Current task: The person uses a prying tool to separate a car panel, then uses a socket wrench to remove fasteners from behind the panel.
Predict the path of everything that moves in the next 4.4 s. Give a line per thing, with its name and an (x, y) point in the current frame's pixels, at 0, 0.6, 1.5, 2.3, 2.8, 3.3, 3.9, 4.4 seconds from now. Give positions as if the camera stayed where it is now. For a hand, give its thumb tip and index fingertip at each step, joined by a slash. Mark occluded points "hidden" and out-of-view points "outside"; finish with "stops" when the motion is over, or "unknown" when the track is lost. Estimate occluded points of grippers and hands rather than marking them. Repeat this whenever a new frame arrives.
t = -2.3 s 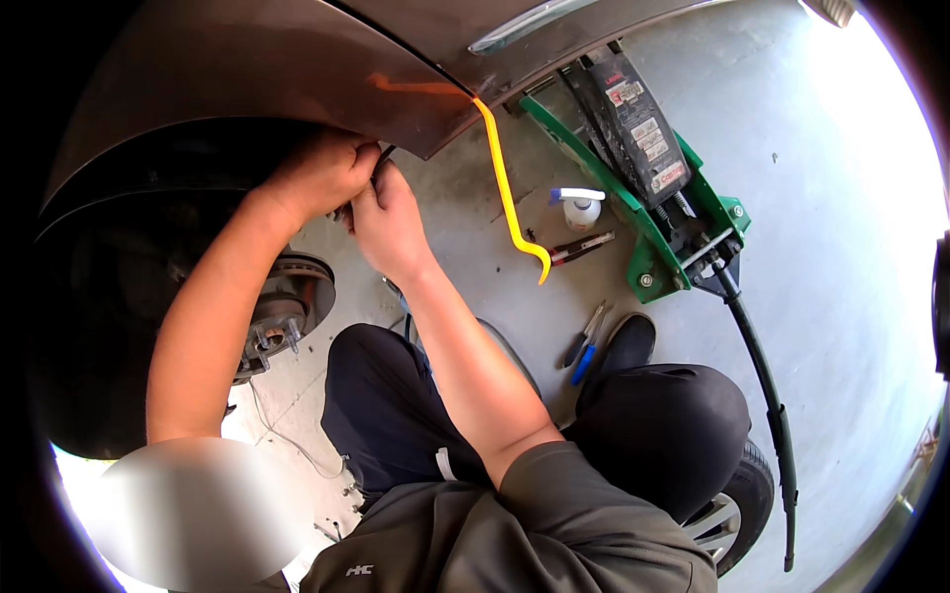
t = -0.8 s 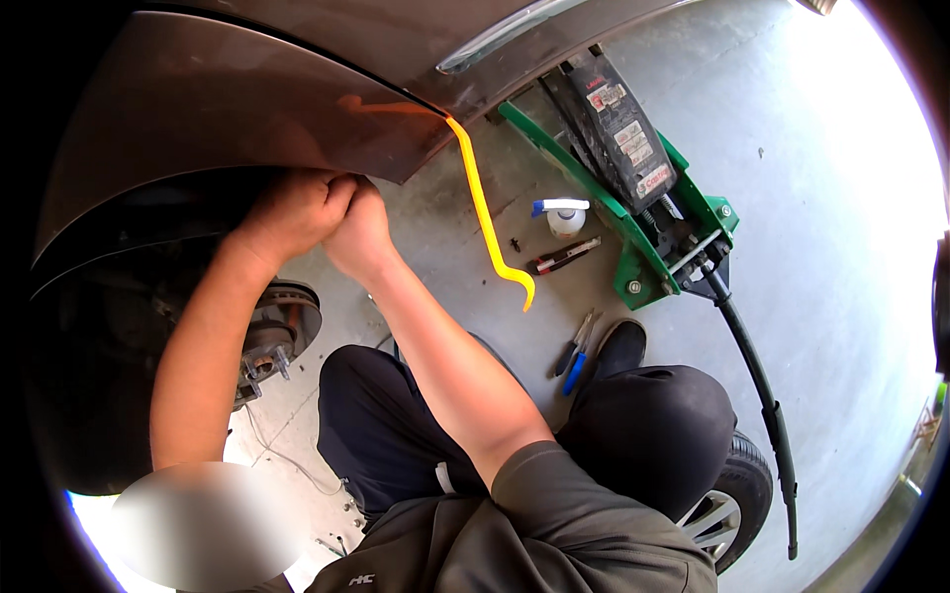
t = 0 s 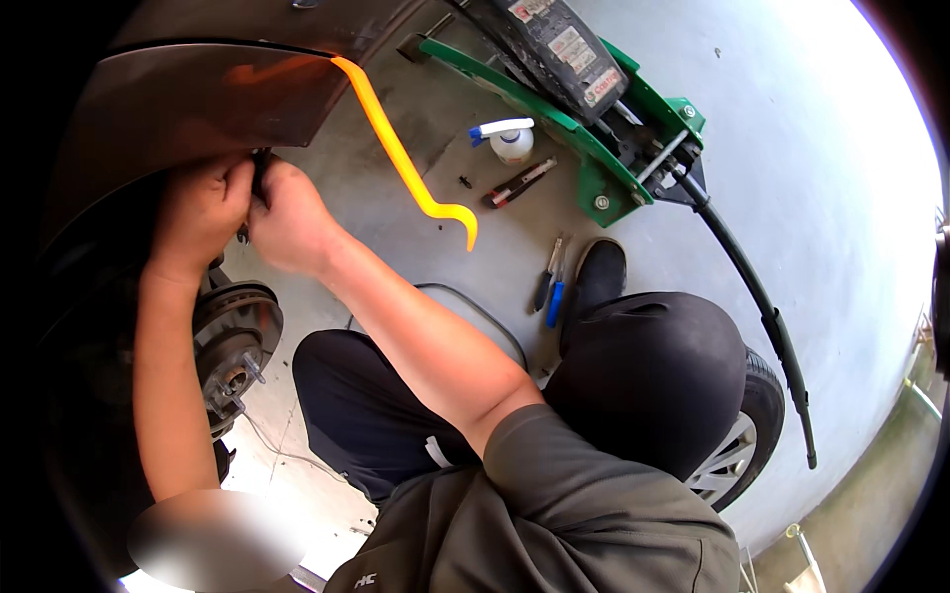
metal socket wrench: (255, 185) hidden hidden (281, 187) (283, 180) (289, 178) (275, 211) (421, 230)
left hand: (245, 159)/(255, 147) (250, 167)/(263, 153) (256, 164)/(275, 149) (263, 165)/(274, 163) (262, 155)/(289, 146) (264, 161)/(294, 147) (272, 145)/(301, 122) (275, 124)/(292, 100)
right hand: (244, 195)/(234, 173) (237, 202)/(233, 197) (222, 183)/(225, 165) (255, 211)/(248, 204) (253, 205)/(248, 220) (257, 197)/(256, 211) (261, 186)/(257, 187) (434, 260)/(447, 262)

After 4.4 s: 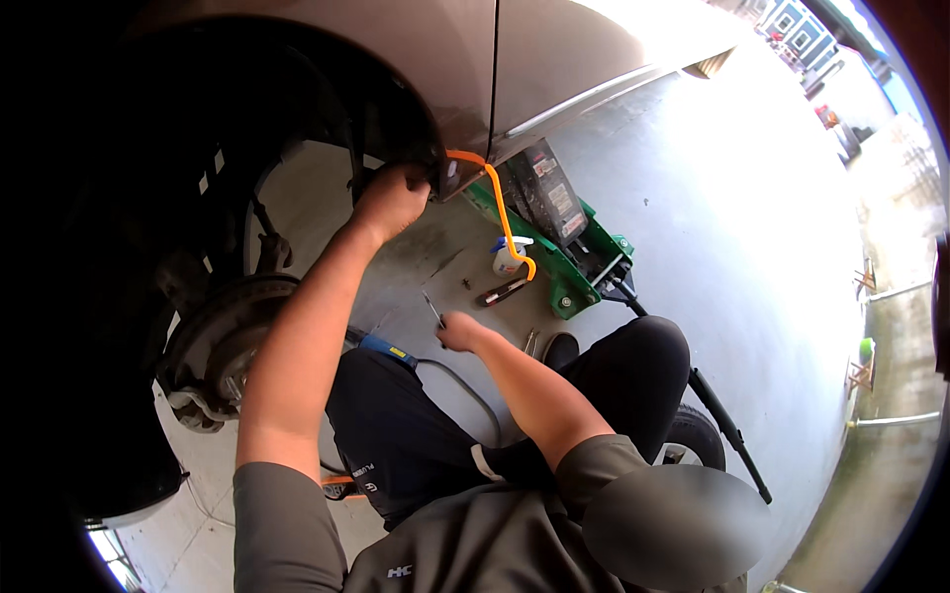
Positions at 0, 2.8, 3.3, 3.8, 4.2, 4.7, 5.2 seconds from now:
orange plastic pry tool: (505, 222) (494, 301) (479, 324) (444, 355) (463, 321) (531, 282) (477, 343)
metal socket wrench: (435, 311) (477, 352) stops
left hand: (430, 182)/(436, 174) (451, 243)/(450, 247) (457, 248)/(458, 268) (452, 283)/(455, 294) (460, 279)/(466, 292) (479, 234)/(499, 243) (431, 168)/(431, 137)

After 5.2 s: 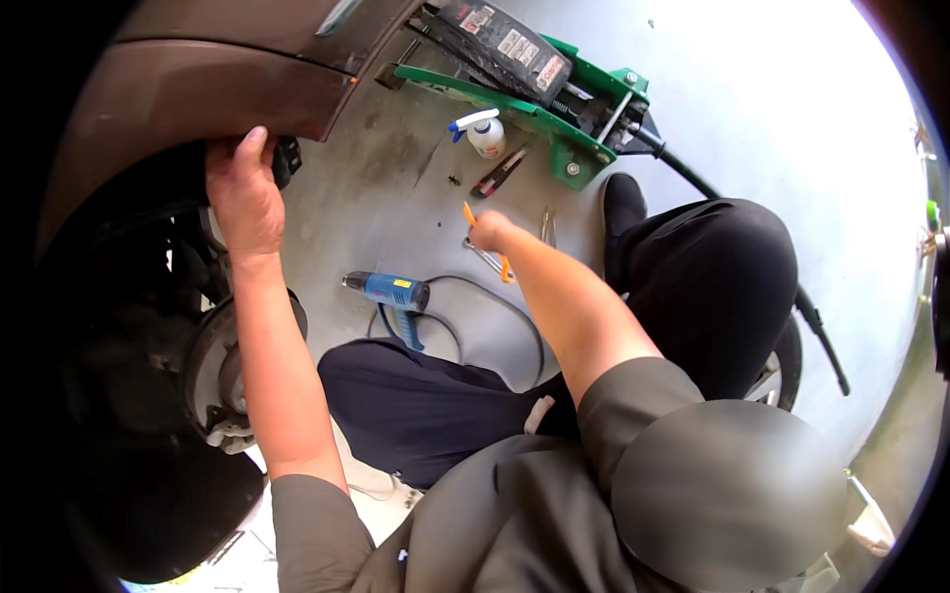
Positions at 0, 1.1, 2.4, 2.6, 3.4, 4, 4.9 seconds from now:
orange plastic pry tool: (487, 242) (508, 226) stops
left hand: (264, 132)/(250, 99) (313, 118)/(309, 108) (298, 137)/(296, 130) (302, 134)/(302, 132) (317, 132)/(319, 132) (280, 140)/(274, 125) (295, 117)/(285, 98)
right hand: (481, 238)/(479, 235) (356, 89)/(367, 80) (377, 82)/(377, 80) (401, 60)/(395, 59) (410, 58)/(405, 54) (358, 77)/(350, 64) (342, 81)/(327, 62)

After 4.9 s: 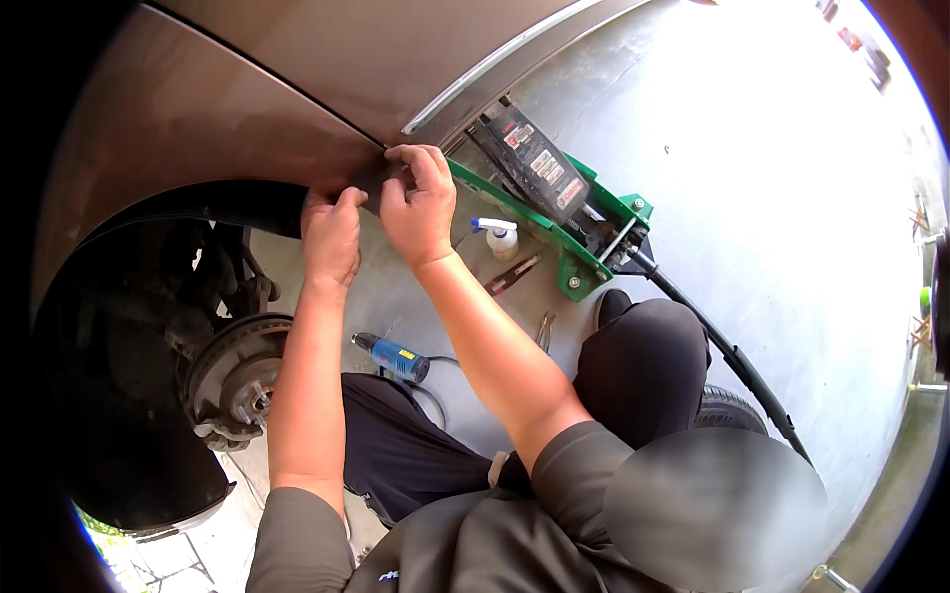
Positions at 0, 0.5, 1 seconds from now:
left hand: (359, 192)/(356, 173) (339, 233)/(333, 202) (344, 271)/(346, 276)
right hand: (404, 177)/(396, 157) (450, 161)/(440, 143) (731, 6)/outside

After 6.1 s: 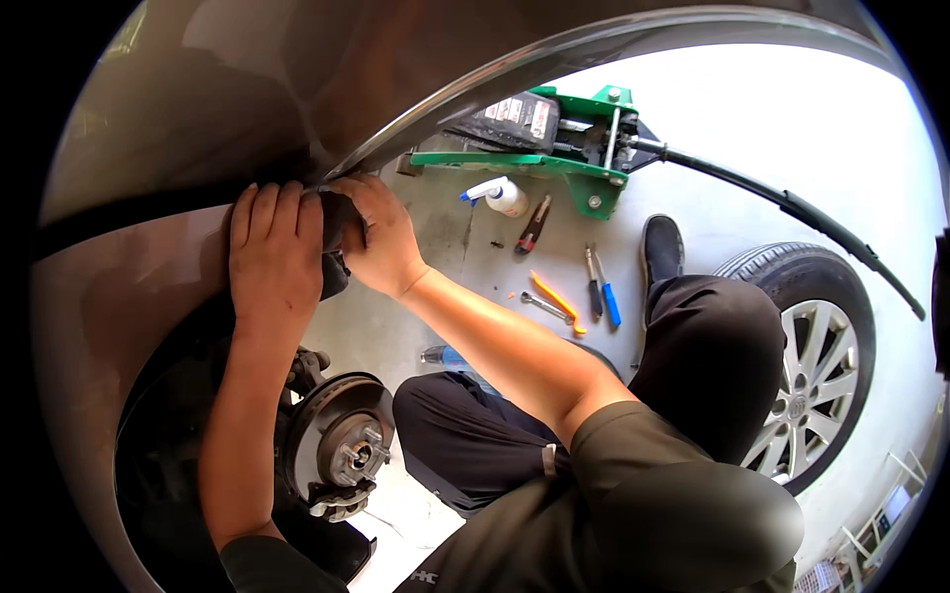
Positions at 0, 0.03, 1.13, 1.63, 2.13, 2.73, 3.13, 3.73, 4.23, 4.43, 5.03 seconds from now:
left hand: (307, 229)/(308, 194) (309, 228)/(310, 193) (324, 213)/(318, 197) (333, 213)/(317, 191) (331, 208)/(317, 191) (326, 220)/(308, 187) (315, 213)/(306, 203) (310, 201)/(303, 188) (314, 207)/(303, 213) (305, 219)/(308, 191) (313, 203)/(307, 201)
right hand: (356, 222)/(337, 189) (355, 223)/(337, 190) (336, 208)/(333, 189) (321, 224)/(333, 186) (314, 223)/(331, 185) (345, 198)/(341, 187) (337, 198)/(329, 188) (311, 220)/(320, 180) (318, 219)/(325, 198) (320, 206)/(322, 189) (312, 200)/(326, 190)

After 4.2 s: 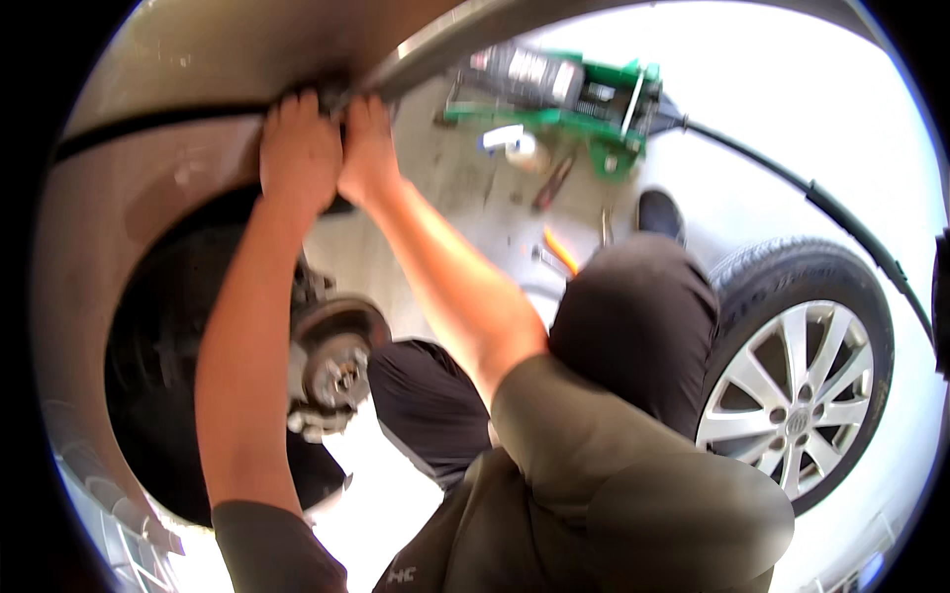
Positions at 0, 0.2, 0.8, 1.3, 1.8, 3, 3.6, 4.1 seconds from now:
left hand: (329, 131)/(320, 136) (319, 140)/(325, 118) (331, 130)/(326, 128) (334, 138)/(328, 123) (332, 126)/(327, 120) (366, 119)/(348, 123) (379, 106)/(360, 113) (371, 113)/(368, 108)
right hand: (334, 144)/(343, 127) (337, 133)/(340, 118) (331, 128)/(344, 121) (321, 148)/(342, 115) (318, 143)/(346, 112) (332, 140)/(341, 120) (347, 128)/(355, 114) (346, 135)/(358, 119)

